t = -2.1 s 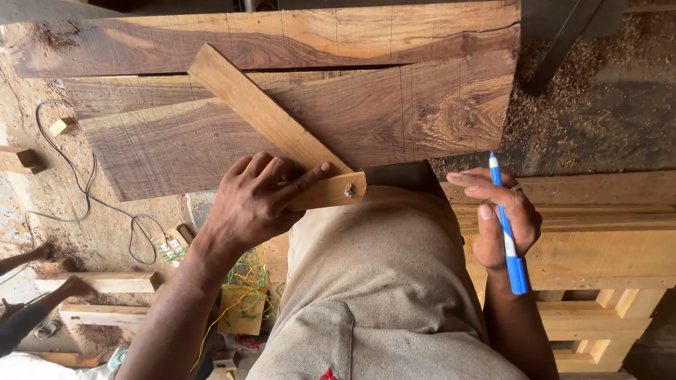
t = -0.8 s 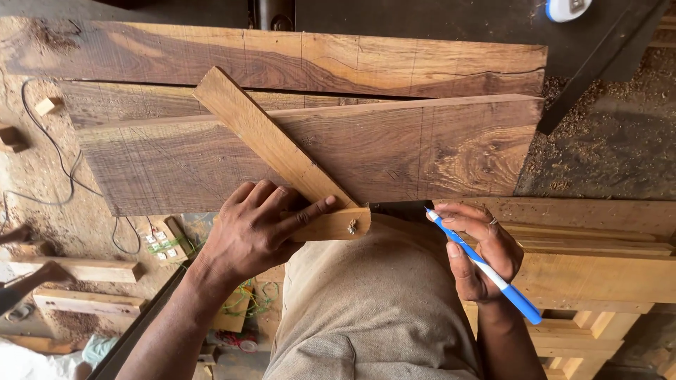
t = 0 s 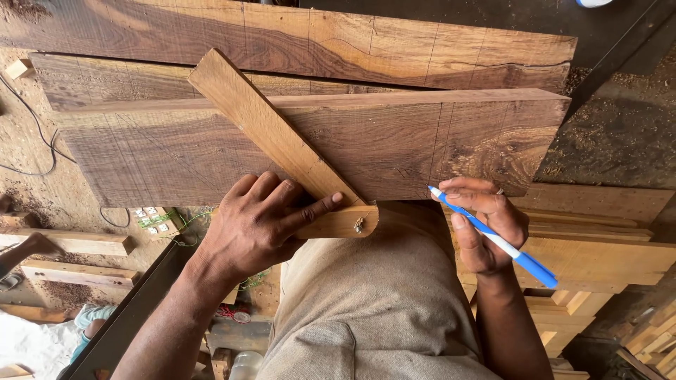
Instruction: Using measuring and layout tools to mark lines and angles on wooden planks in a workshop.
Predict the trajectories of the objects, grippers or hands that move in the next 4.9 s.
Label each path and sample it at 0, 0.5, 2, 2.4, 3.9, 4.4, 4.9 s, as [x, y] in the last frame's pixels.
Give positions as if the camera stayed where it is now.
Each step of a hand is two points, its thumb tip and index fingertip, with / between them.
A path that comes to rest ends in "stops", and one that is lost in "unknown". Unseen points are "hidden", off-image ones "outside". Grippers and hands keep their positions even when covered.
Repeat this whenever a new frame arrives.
wooden sliding bevel gauge: [298, 158] [299, 160] [213, 149] [278, 122] [253, 123] [262, 125] [236, 79]
blue and white pen: [493, 236] [493, 236] [623, 193] [572, 256] [461, 138] [399, 45] [372, 24]
dark brown wooden plank: [322, 146] [321, 148] [196, 178] stops
left hand: [308, 238]/[344, 196] [309, 235]/[346, 194] [52, 142]/[84, 65] [189, 90]/[200, 36] outside [216, 96]/[203, 54] [371, 69]/[296, 4]
right hand: [459, 211]/[458, 199] [459, 205]/[455, 194] [602, 154]/[636, 154] [545, 215]/[574, 219] [355, 131]/[375, 82] [347, 90]/[331, 51] [321, 73]/[300, 29]

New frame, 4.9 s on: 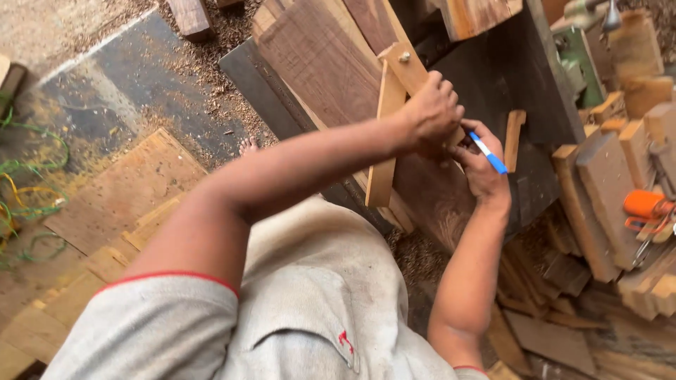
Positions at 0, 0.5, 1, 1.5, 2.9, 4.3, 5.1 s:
wooden sliding bevel gauge: [391, 100] [397, 109] [407, 108] [408, 104] [394, 119] [384, 116] [381, 133]
blue and white pen: [485, 150] [491, 173] [504, 177] [500, 179] [502, 170] [481, 164] [478, 187]
left hand: [443, 163]/[443, 113] [458, 144]/[449, 125] [469, 143]/[456, 126] [470, 143]/[456, 124] [468, 138]/[457, 124] [449, 149]/[448, 126] [424, 139]/[428, 109]
right hand: [448, 143]/[451, 122] [462, 157]/[461, 146] [474, 154]/[476, 146] [474, 154]/[475, 147] [470, 148]/[470, 143] [454, 153]/[456, 142] [446, 178]/[454, 165]

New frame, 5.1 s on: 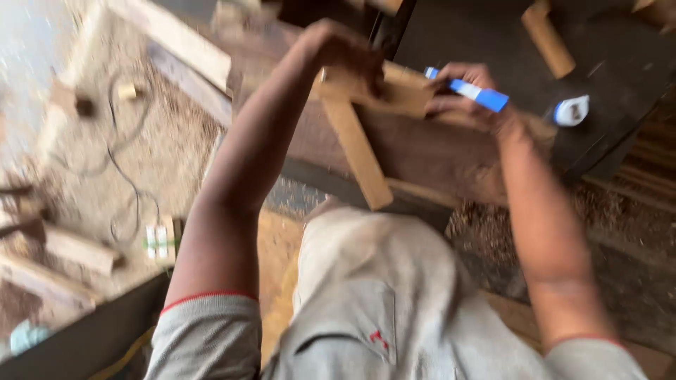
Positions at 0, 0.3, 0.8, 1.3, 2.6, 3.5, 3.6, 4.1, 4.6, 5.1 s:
wooden sliding bevel gauge: [344, 125] [352, 134] [416, 146] [452, 157] [475, 156] [459, 155] [458, 155] [463, 151] [470, 159] [472, 157]
blue and white pen: [468, 90] [561, 92] [542, 342] [486, 318] [491, 323] [435, 174] [436, 180] [468, 222] [463, 205] [483, 239]
left hand: [382, 97]/[375, 68] [381, 117]/[385, 90] [420, 109]/[443, 118] [473, 128]/[509, 108] [510, 130]/[513, 108] [492, 139]/[503, 107] [491, 137]/[504, 104] [496, 132]/[491, 103] [508, 142]/[509, 111] [505, 140]/[505, 111]
right hand: [428, 110]/[427, 92] [529, 68]/[536, 56] [538, 312]/[549, 312] [484, 286]/[487, 284] [496, 300]/[499, 276] [430, 164]/[450, 141] [430, 170]/[453, 146] [459, 210]/[489, 193] [458, 192]/[479, 172] [477, 227]/[499, 208]

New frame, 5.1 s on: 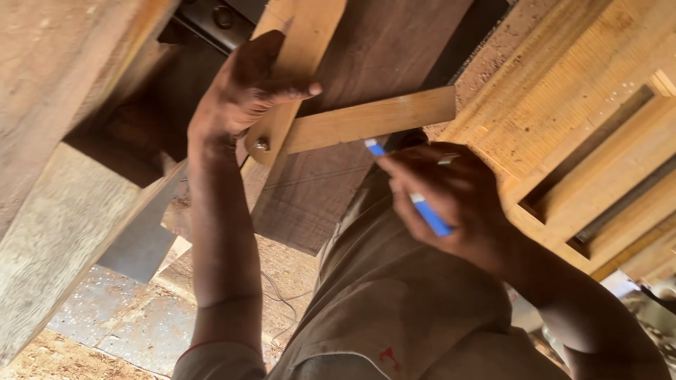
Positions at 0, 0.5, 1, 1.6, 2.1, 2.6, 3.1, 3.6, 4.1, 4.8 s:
wooden sliding bevel gauge: [338, 126] [348, 115] [349, 106] [345, 107] [341, 120] [339, 122] [341, 120] [343, 125] [343, 129] [335, 129]
blue and white pen: [408, 188] [529, 174] [537, 173] [524, 176] [434, 184] [432, 185] [430, 185] [328, 194] [323, 203] [314, 205]
left hand: [322, 94]/[303, 63] [326, 79]/[311, 58] [324, 72]/[311, 45] [322, 77]/[309, 44] [323, 87]/[305, 60] [320, 93]/[311, 46] [324, 90]/[309, 57] [326, 92]/[307, 50] [322, 96]/[307, 63] [316, 99]/[299, 73]
right hand: [394, 184]/[378, 157] [512, 156]/[505, 131] [523, 154]/[511, 131] [510, 160]/[495, 139] [414, 179]/[405, 156] [414, 181]/[403, 159] [411, 180]/[401, 157] [316, 192]/[298, 168] [312, 198]/[298, 170] [304, 205]/[285, 179]

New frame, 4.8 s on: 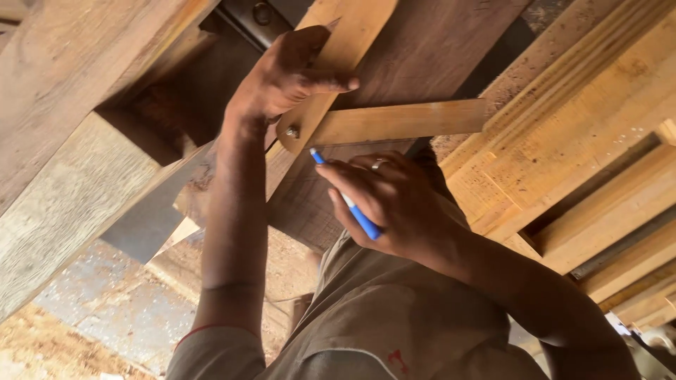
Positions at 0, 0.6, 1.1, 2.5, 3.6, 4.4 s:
wooden sliding bevel gauge: [370, 123] [358, 127] [389, 72] [403, 93] [393, 96] [399, 86]
blue and white pen: [345, 194] [555, 199] [600, 172] [405, 162] [509, 175] [520, 178]
left hand: [358, 91]/[342, 63] [341, 89]/[321, 73] [368, 29]/[353, 12] [394, 53]/[373, 30] [384, 60]/[357, 47] [388, 48]/[376, 20]
right hand: [335, 194]/[321, 165] [538, 184]/[537, 159] [586, 159]/[588, 135] [390, 160]/[389, 143] [498, 163]/[493, 149] [507, 169]/[504, 156]

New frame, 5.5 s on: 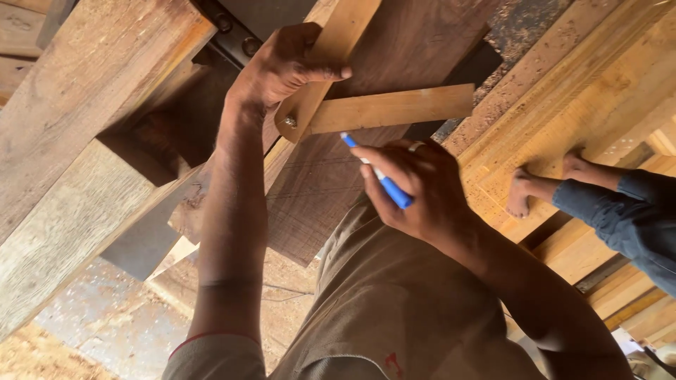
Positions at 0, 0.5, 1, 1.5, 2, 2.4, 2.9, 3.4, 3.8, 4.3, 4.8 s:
wooden sliding bevel gauge: [362, 111] [274, 133] [314, 129] [356, 125] [399, 121] [414, 124] [414, 110] [418, 95] [438, 61] [432, 63] [423, 46]
blue and white pen: [376, 170] hidden hidden hidden [417, 170] [397, 171] [566, 157] [609, 170] [611, 162] [609, 160] [616, 161]
dark brown wooden plank: [393, 69] [393, 69] [393, 69] [393, 69] [393, 69] [393, 69] [393, 69] [393, 69] [393, 69] [393, 69] [511, 9]
left hand: [335, 85]/[325, 60] [441, 80]/[440, 53] [475, 96]/[473, 60] [584, 97]/[564, 53] [391, 86]/[371, 71] [411, 91]/[391, 74] [412, 78]/[388, 60] [408, 57]/[380, 50] [432, 19]/[417, 2] [423, 20]/outside outside
right hand: [361, 166]/[354, 150] [325, 170]/[328, 148] [298, 190]/[302, 165] [321, 212]/[313, 183] [415, 170]/[405, 153] [393, 173]/[383, 155] [553, 161]/[551, 145] [603, 165]/[599, 153] [608, 153]/[604, 147] [605, 156]/[602, 146] [606, 157]/[612, 142]

